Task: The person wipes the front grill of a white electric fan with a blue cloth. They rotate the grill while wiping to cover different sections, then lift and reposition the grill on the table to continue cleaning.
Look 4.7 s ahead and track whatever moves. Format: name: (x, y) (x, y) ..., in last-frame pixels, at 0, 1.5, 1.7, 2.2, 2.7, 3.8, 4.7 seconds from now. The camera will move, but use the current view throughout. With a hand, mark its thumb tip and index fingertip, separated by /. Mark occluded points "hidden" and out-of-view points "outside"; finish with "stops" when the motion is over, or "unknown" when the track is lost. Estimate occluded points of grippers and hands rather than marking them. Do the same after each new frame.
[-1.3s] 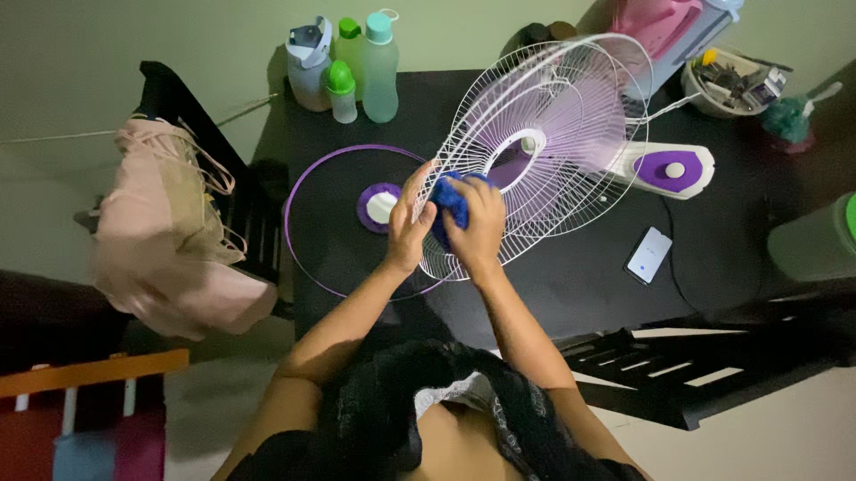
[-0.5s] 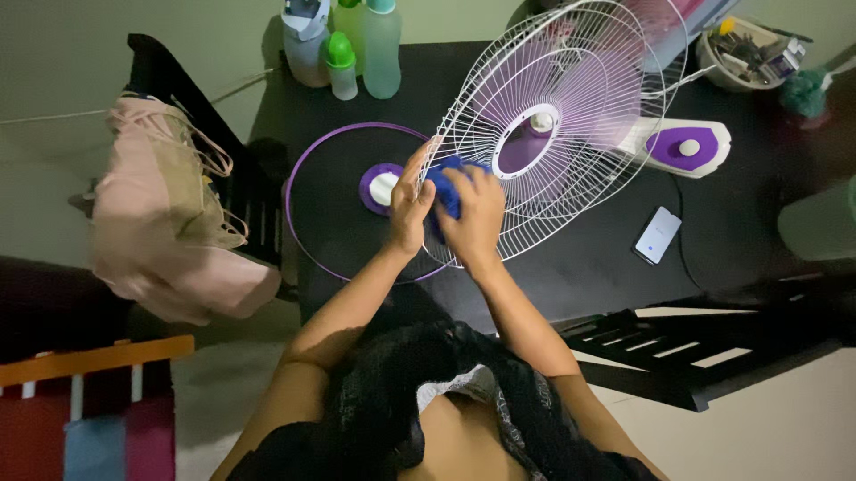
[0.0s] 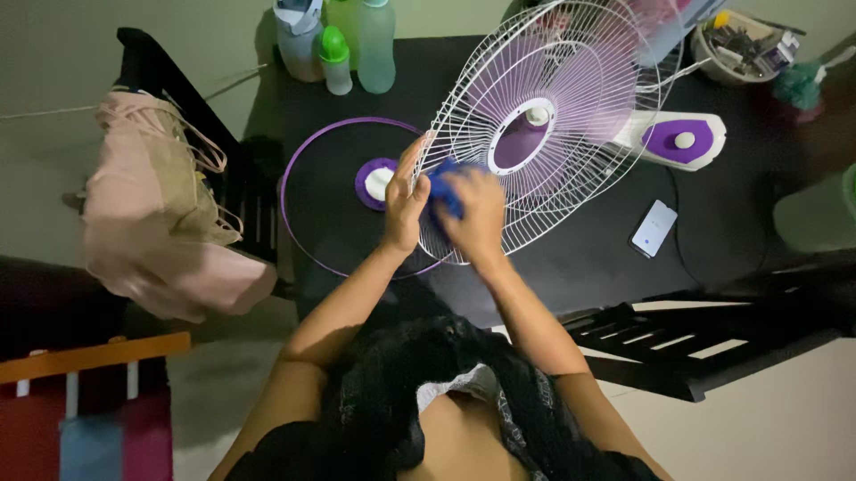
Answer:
white wire front fan grill: (527, 132) (522, 121) (524, 119) (518, 129) (517, 124) (504, 119) (506, 117)
blue cloth: (448, 188) (445, 195) (453, 186) (439, 205) (456, 185) (441, 198) (450, 193)
left hand: (428, 176)/(428, 134) (423, 171)/(422, 127) (427, 174)/(424, 130) (425, 176)/(424, 132) (420, 168)/(420, 128) (415, 166)/(411, 127) (409, 158)/(406, 121)
right hand: (440, 206)/(445, 174) (430, 213)/(437, 182) (435, 204)/(442, 177) (430, 216)/(434, 184) (442, 202)/(448, 177) (427, 219)/(428, 192) (432, 217)/(434, 191)

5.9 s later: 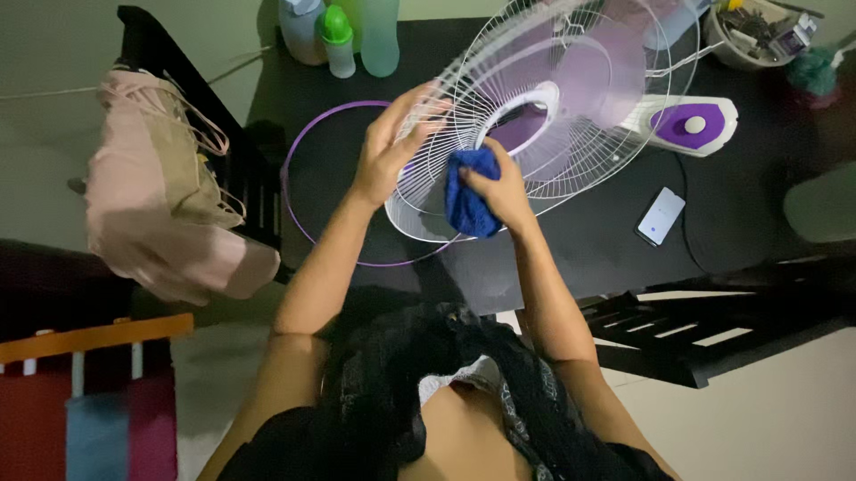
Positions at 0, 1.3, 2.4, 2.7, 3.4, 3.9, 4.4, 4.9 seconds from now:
white wire front fan grill: (516, 118) (526, 118) (525, 137) (525, 135) (517, 131) (507, 123) (503, 122) (512, 119)
blue cloth: (471, 192) (469, 165) (462, 183) (460, 183) (451, 200) (445, 193) (438, 214) (446, 194)
left hand: (425, 127)/(434, 86) (442, 161)/(437, 121) (452, 175)/(445, 139) (444, 174)/(442, 138) (446, 176)/(438, 136) (436, 170)/(426, 133) stops
right hand: (469, 170)/(481, 144) (455, 168)/(468, 140) (451, 170)/(466, 155) (448, 179)/(459, 161) (435, 188)/(443, 166) (433, 186)/(440, 167) (426, 194)/(433, 172) (434, 192)/(441, 170)

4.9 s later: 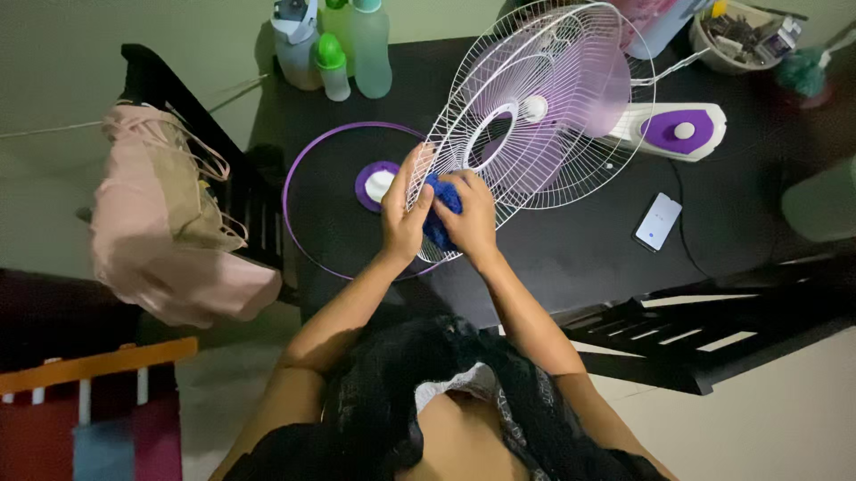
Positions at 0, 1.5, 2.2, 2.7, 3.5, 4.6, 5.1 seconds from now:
white wire front fan grill: (502, 135) (511, 127) (529, 127) (514, 115) (496, 128) (497, 144) (515, 163)
blue cloth: (443, 210) (438, 215) (450, 220) (463, 192) (438, 206) (455, 214) (483, 198)
left hand: (430, 185)/(422, 148) (422, 171)/(416, 133) (431, 175)/(426, 133) (420, 171)/(412, 126) (410, 174)/(400, 133) (415, 162)/(416, 125) (455, 216)/(434, 159)
right hand: (430, 208)/(437, 187) (435, 228)/(433, 202) (451, 239)/(439, 210) (450, 219)/(449, 192) (434, 227)/(428, 201) (458, 190)/(470, 159) (493, 161)/(487, 164)

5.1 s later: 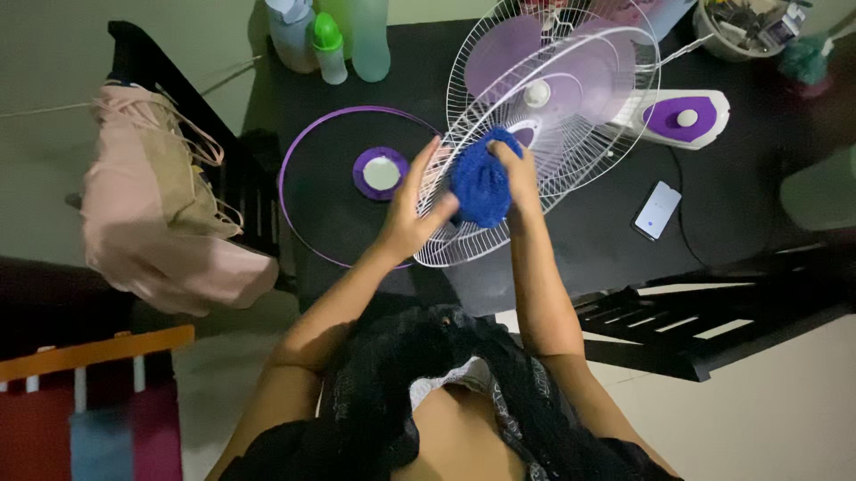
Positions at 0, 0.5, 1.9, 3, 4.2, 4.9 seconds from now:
white wire front fan grill: (516, 143) (521, 123) (480, 148) (499, 230) (469, 213) (445, 259)
blue cloth: (483, 180) (454, 175) (543, 129) (566, 162) (580, 182) (505, 212)
left hand: (455, 197)/(434, 138) (423, 165)/(415, 126) (420, 166)/(414, 122) (455, 230)/(465, 199) (365, 227)/(364, 206) (419, 241)/(419, 212)
right hand: (494, 142)/(488, 145) (451, 179)/(459, 149) (516, 155)/(550, 133) (558, 182)/(561, 145) (588, 188)/(599, 154) (510, 218)/(509, 193)

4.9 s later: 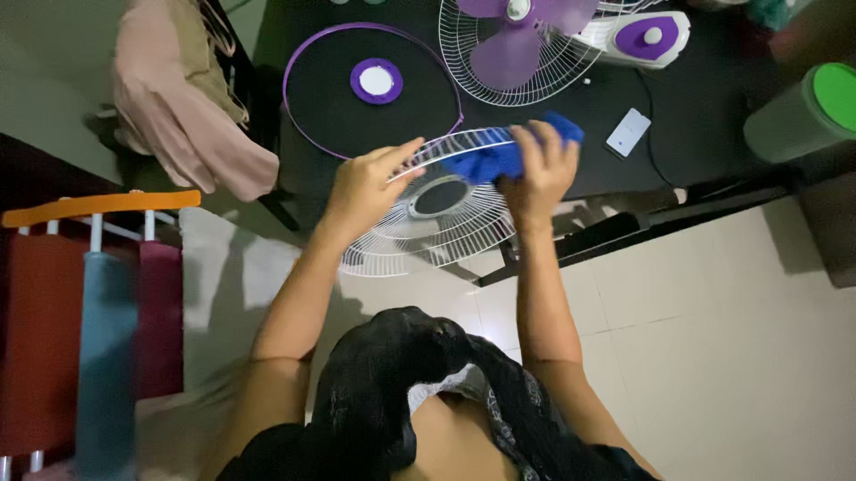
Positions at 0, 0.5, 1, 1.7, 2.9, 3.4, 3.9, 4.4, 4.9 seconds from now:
white wire front fan grill: (439, 199) (488, 65) (432, 146) (399, 149) (399, 151) (410, 157) stops
blue cloth: (508, 152) (487, 164) (508, 179) (490, 193) (435, 235) (428, 258) (421, 258) (445, 215) (452, 213)
left hand: (412, 177)/(415, 145) (333, 124)/(340, 90) (401, 164)/(429, 164) (371, 226)/(400, 203) (402, 207)/(375, 149) (396, 190)/(386, 153) (399, 188)/(391, 154) (415, 213)/(415, 181) (414, 208)/(414, 177)
right hand: (512, 160)/(516, 131) (506, 168)/(522, 138) (532, 150)/(516, 143) (507, 170)/(514, 157) (436, 225)/(438, 215) (417, 244)/(417, 230) (407, 244)/(411, 229) (455, 201)/(456, 189) (466, 198)/(463, 189)

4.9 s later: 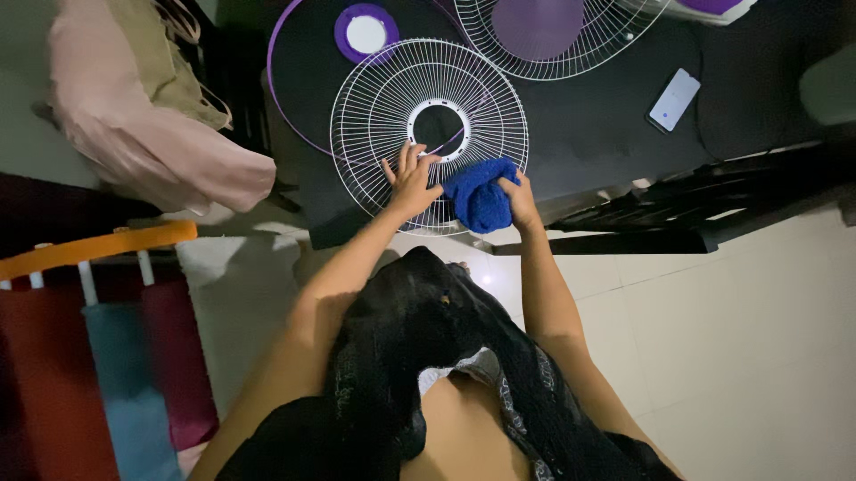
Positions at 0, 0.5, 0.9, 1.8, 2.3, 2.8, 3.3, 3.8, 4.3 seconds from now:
white wire front fan grill: (432, 134) (432, 134) (433, 133) (436, 136) (429, 133) (419, 133) (423, 136) (425, 141) (415, 159)
blue cloth: (481, 194) (481, 194) (478, 194) (473, 193) (463, 175) (477, 177) (484, 167) (504, 159) (497, 146)
left hand: (442, 190)/(440, 158) (439, 193)/(439, 159) (440, 184)/(439, 160) (427, 196)/(437, 150) (441, 198)/(433, 154) (449, 192)/(435, 148) (453, 184)/(438, 152) (455, 190)/(437, 155) (471, 190)/(461, 138)
right hand: (497, 177)/(492, 167) (497, 176)/(491, 166) (493, 178)/(487, 169) (445, 203)/(459, 172) (447, 191)/(462, 162) (460, 179)/(484, 154) (474, 184)/(475, 152) (496, 168)/(510, 147) (492, 162)/(500, 136)

